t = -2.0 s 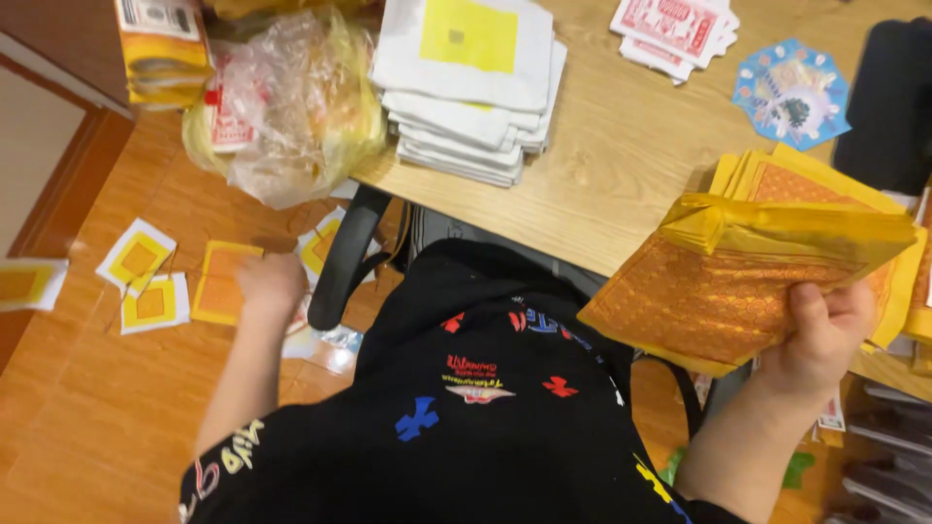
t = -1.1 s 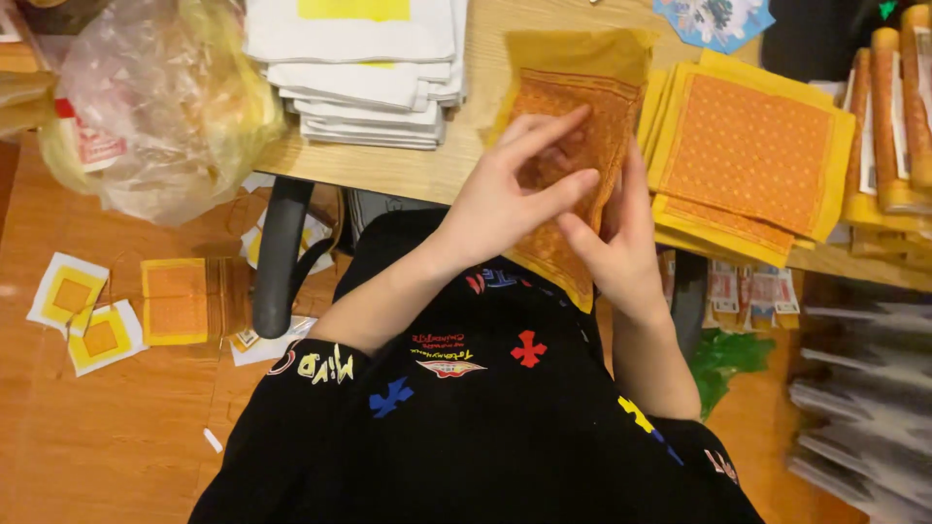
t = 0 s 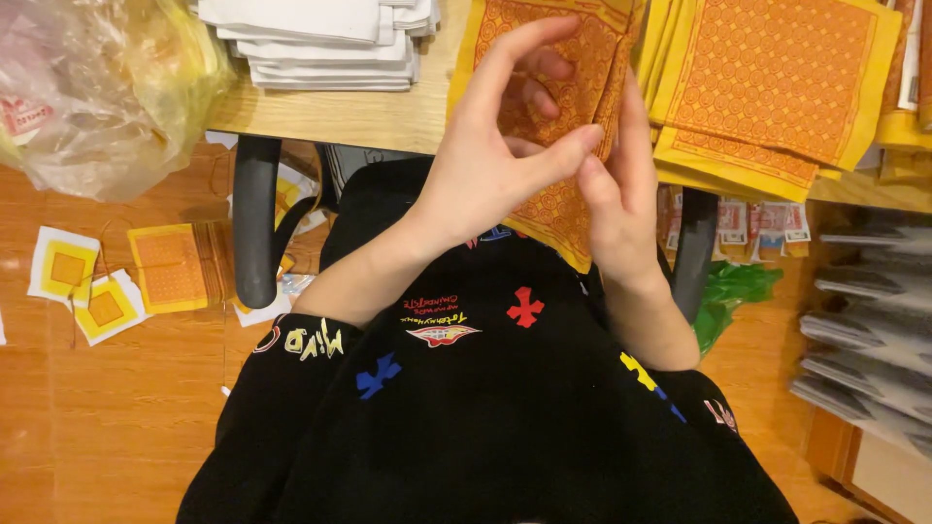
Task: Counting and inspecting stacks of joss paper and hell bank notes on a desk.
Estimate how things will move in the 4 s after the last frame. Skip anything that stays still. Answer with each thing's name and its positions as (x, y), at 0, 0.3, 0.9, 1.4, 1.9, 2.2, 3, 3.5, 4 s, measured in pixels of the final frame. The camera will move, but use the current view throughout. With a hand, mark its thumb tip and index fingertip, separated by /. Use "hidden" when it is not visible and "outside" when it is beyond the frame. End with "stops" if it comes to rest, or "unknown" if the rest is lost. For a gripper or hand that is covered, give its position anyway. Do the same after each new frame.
orange and yellow joss paper stack: (550, 116) (550, 122) (552, 120) (553, 119) (550, 119) (549, 120) (506, 100) (515, 67) (652, 85)
orange and yellow joss paper stack: hidden hidden hidden hidden hidden hidden (735, 142) (781, 104) (846, 67)
left hand: (590, 139)/(572, 31) (577, 137)/(567, 33) (590, 139)/(565, 32) (593, 140)/(564, 33) (582, 138)/(557, 33) (578, 136)/(557, 33) (491, 72)/(481, 30) (495, 20)/outside (683, 194)/(728, 191)
right hand: (588, 155)/(624, 72) (596, 154)/(626, 74) (585, 149)/(622, 74) (589, 149)/(620, 77) (584, 152)/(614, 72) (598, 146)/(620, 71) (860, 106)/(908, 58) (910, 52)/(927, 45) (702, 117)/(721, 60)

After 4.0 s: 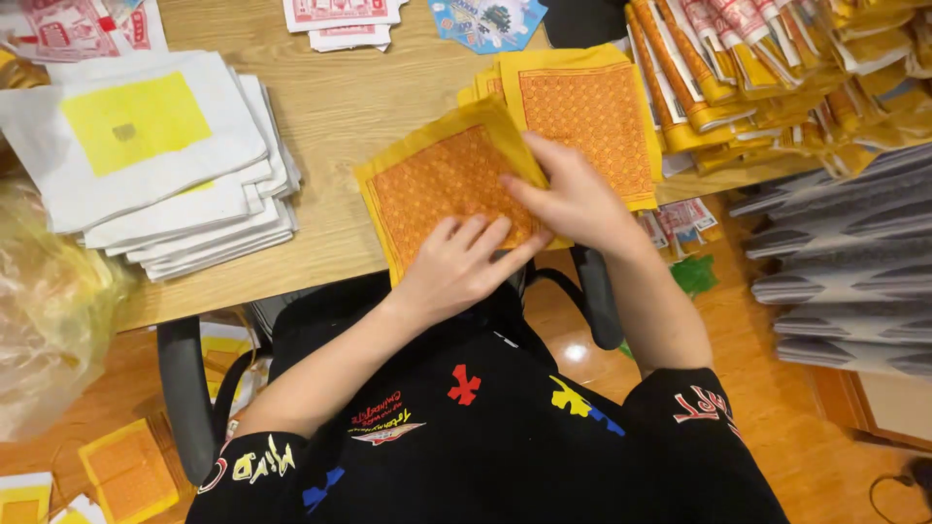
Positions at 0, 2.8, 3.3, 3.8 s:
orange and yellow joss paper stack: (444, 186) (524, 140) (483, 139) (483, 139)
right hand: (512, 186)/(504, 145) (569, 94)/(599, 100) unknown

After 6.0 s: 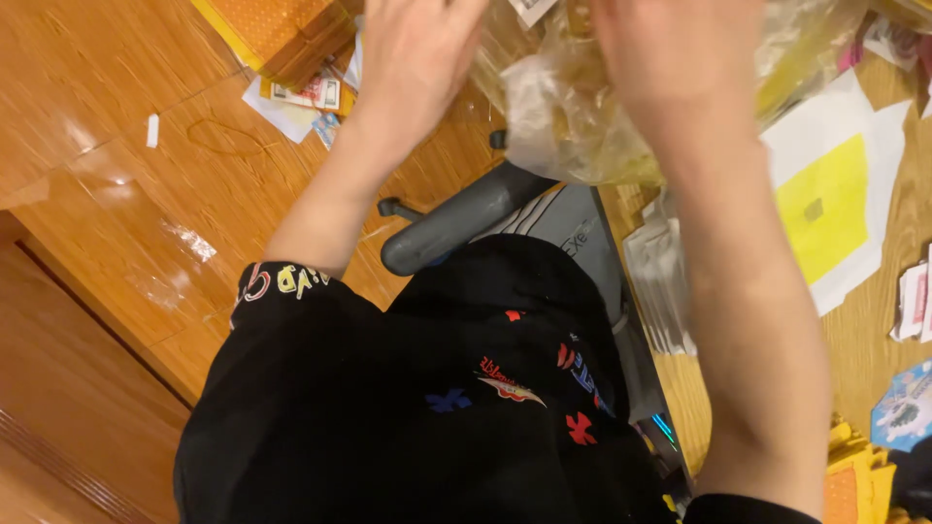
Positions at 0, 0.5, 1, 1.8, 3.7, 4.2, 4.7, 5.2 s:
loose stack of imitation $100 notes: (532, 9) (559, 39) (603, 88) (851, 509) (744, 446) (656, 266) (716, 411) (765, 470)
banded stack of imitation $100 notes: hidden hidden hidden hidden (827, 515) (741, 258) (772, 264) (772, 264)

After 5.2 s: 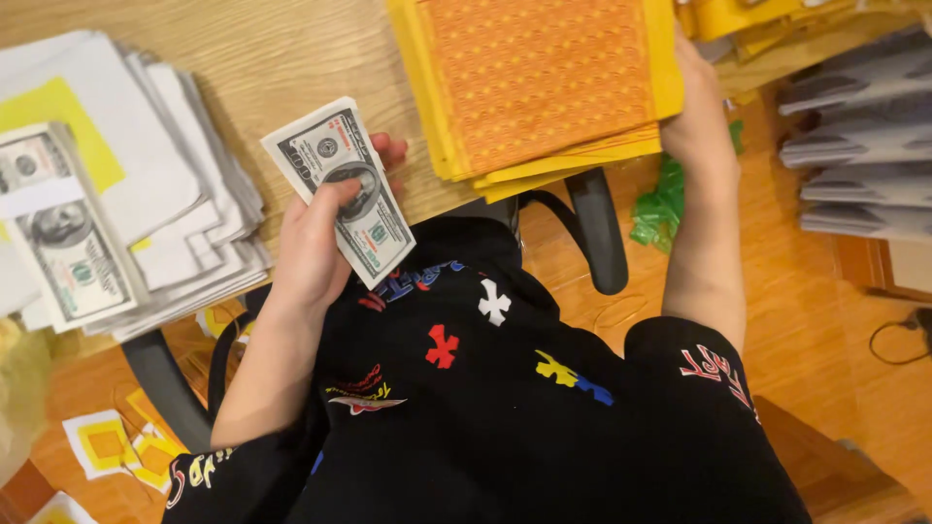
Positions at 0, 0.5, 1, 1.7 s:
loose stack of imitation $100 notes: (341, 192) (270, 281) (37, 329) (14, 395)
left hand: (358, 187)/(384, 142) (277, 275)/(309, 232) (45, 349)/(17, 317) (17, 390)/outside
right hand: (630, 66)/(626, 26) (703, 45)/outside outside/(114, 20) outside

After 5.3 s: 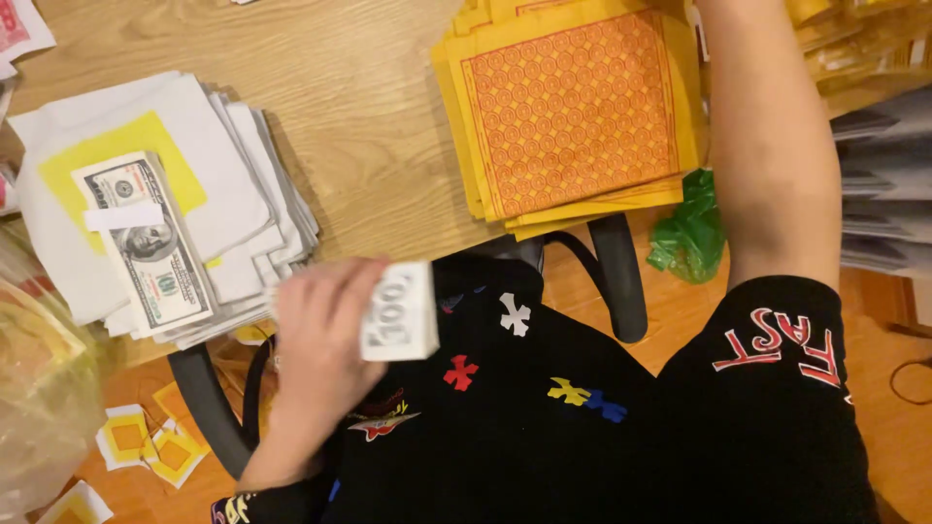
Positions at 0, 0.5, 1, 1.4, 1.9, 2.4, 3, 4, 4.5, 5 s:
loose stack of imitation $100 notes: (390, 310) (362, 243) (359, 241) (345, 274) (348, 284) (335, 286) (320, 279) (326, 255) (328, 284) (341, 295)
red lighter: hidden hidden (462, 14) (473, 142) (449, 255) (375, 322) (357, 287) (349, 286) (352, 293) (356, 299)
left hand: (391, 315)/(374, 263) (372, 231)/(401, 192) (322, 201)/(379, 169) (259, 249)/(359, 197) (290, 256)/(374, 212) (310, 255)/(350, 231) (277, 269)/(346, 272) (268, 249)/(331, 183) (300, 269)/(361, 193) (244, 299)/(319, 186)

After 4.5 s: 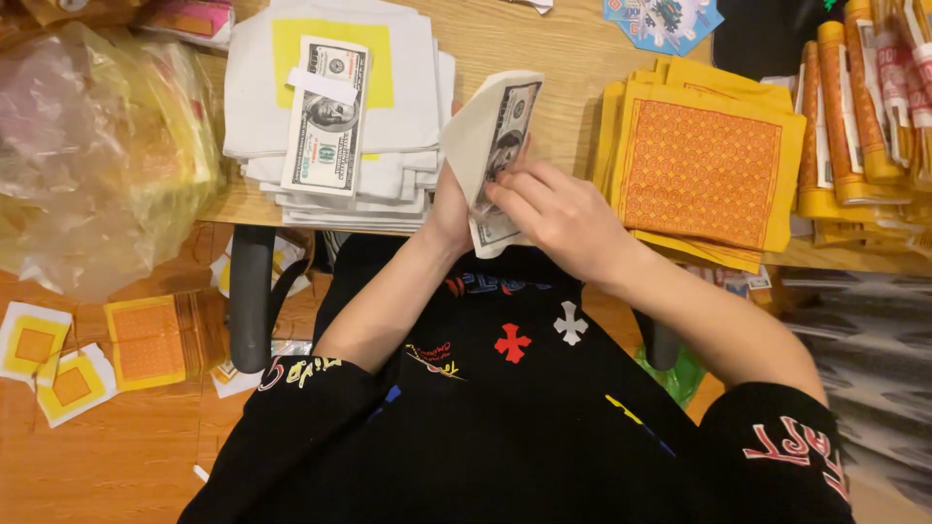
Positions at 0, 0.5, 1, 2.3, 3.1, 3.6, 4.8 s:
loose stack of imitation $100 notes: (492, 153) (512, 157) (489, 136) (475, 121) (487, 138) (477, 152) (494, 132)
red lighter: (510, 168) (509, 175) (508, 183) (484, 176) hidden hidden (490, 168)
left hand: (479, 128)/(542, 102) (465, 106)/(530, 71) (445, 116)/(523, 128) (400, 167)/(443, 157) (419, 155)/(450, 137) (444, 138)/(467, 106) (479, 105)/(468, 92)
right hand: (499, 196)/(494, 191) (511, 195)/(519, 204) (503, 207)/(508, 169) (481, 188)/(492, 162) (478, 211)/(472, 200) (492, 199)/(491, 183) (481, 185)/(487, 151)

